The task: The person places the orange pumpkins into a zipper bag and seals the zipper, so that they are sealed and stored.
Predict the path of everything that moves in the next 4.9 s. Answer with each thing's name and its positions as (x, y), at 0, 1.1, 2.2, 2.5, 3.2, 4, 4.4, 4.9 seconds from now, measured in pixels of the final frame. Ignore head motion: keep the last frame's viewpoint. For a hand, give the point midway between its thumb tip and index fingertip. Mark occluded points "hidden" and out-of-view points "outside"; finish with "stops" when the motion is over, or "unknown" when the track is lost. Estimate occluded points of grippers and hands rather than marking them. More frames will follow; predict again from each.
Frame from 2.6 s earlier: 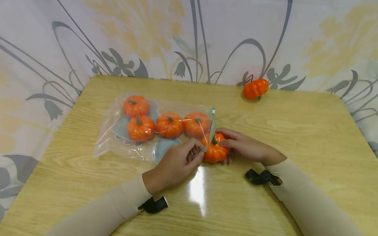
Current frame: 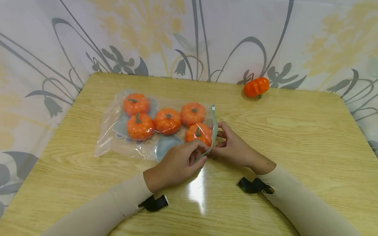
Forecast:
right hand: (209, 137) (209, 137) (225, 123) (235, 114) (251, 96) (252, 91) (254, 90) (257, 90)

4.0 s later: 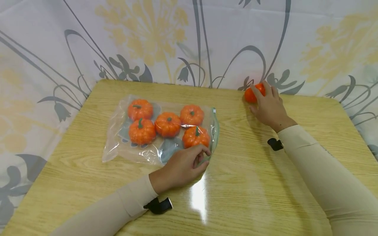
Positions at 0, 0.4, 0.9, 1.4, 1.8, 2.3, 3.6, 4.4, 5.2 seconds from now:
small orange pumpkin: (255, 93) (255, 93) (255, 93) (255, 95) (254, 96) (254, 96) (252, 95) (244, 106) (239, 118)
right hand: (252, 96) (254, 95) (257, 95) (256, 97) (256, 98) (256, 98) (254, 98) (246, 107) (242, 116)

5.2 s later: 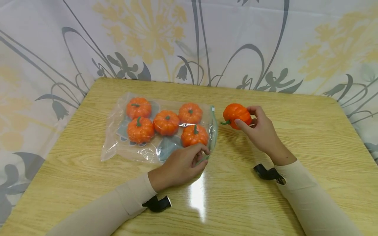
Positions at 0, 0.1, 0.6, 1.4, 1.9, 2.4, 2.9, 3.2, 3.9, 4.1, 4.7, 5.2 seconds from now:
small orange pumpkin: (237, 116) (236, 117) (233, 121) (230, 123) (227, 127) (223, 133) (220, 134) (219, 133) (215, 135) (214, 136) (211, 136) (208, 136)
right hand: (241, 115) (240, 116) (238, 116) (235, 117) (231, 118) (228, 123) (225, 127) (223, 131) (220, 135) (221, 136) (218, 136) (218, 136)

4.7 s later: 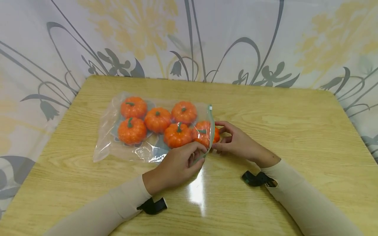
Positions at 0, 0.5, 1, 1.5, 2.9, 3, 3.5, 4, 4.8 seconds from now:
small orange pumpkin: (206, 134) (203, 134) (202, 133) (201, 133) (198, 136) (198, 136) (197, 136) stops

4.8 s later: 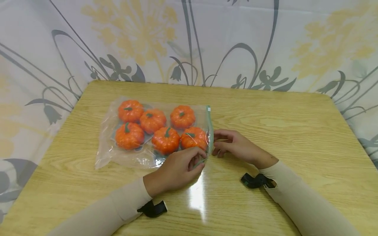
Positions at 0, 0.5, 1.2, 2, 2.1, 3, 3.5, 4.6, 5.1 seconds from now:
left hand: (206, 162) (206, 162) (206, 162) (207, 163) (206, 163) (204, 122) (204, 103) (206, 109) (205, 108)
right hand: (211, 139) (211, 138) (218, 117) (210, 111) (210, 111) (210, 112) (210, 112) stops

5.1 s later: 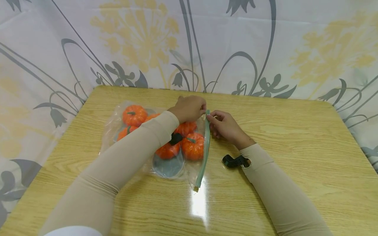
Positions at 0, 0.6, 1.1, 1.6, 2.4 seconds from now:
clear plastic zipper bag: (157, 142) (155, 140) (155, 139) (155, 137) (155, 132)
left hand: (205, 113) (201, 107) (200, 106) (200, 102) (197, 94)
right hand: (208, 119) (205, 126) (205, 135) (204, 141) (206, 159)

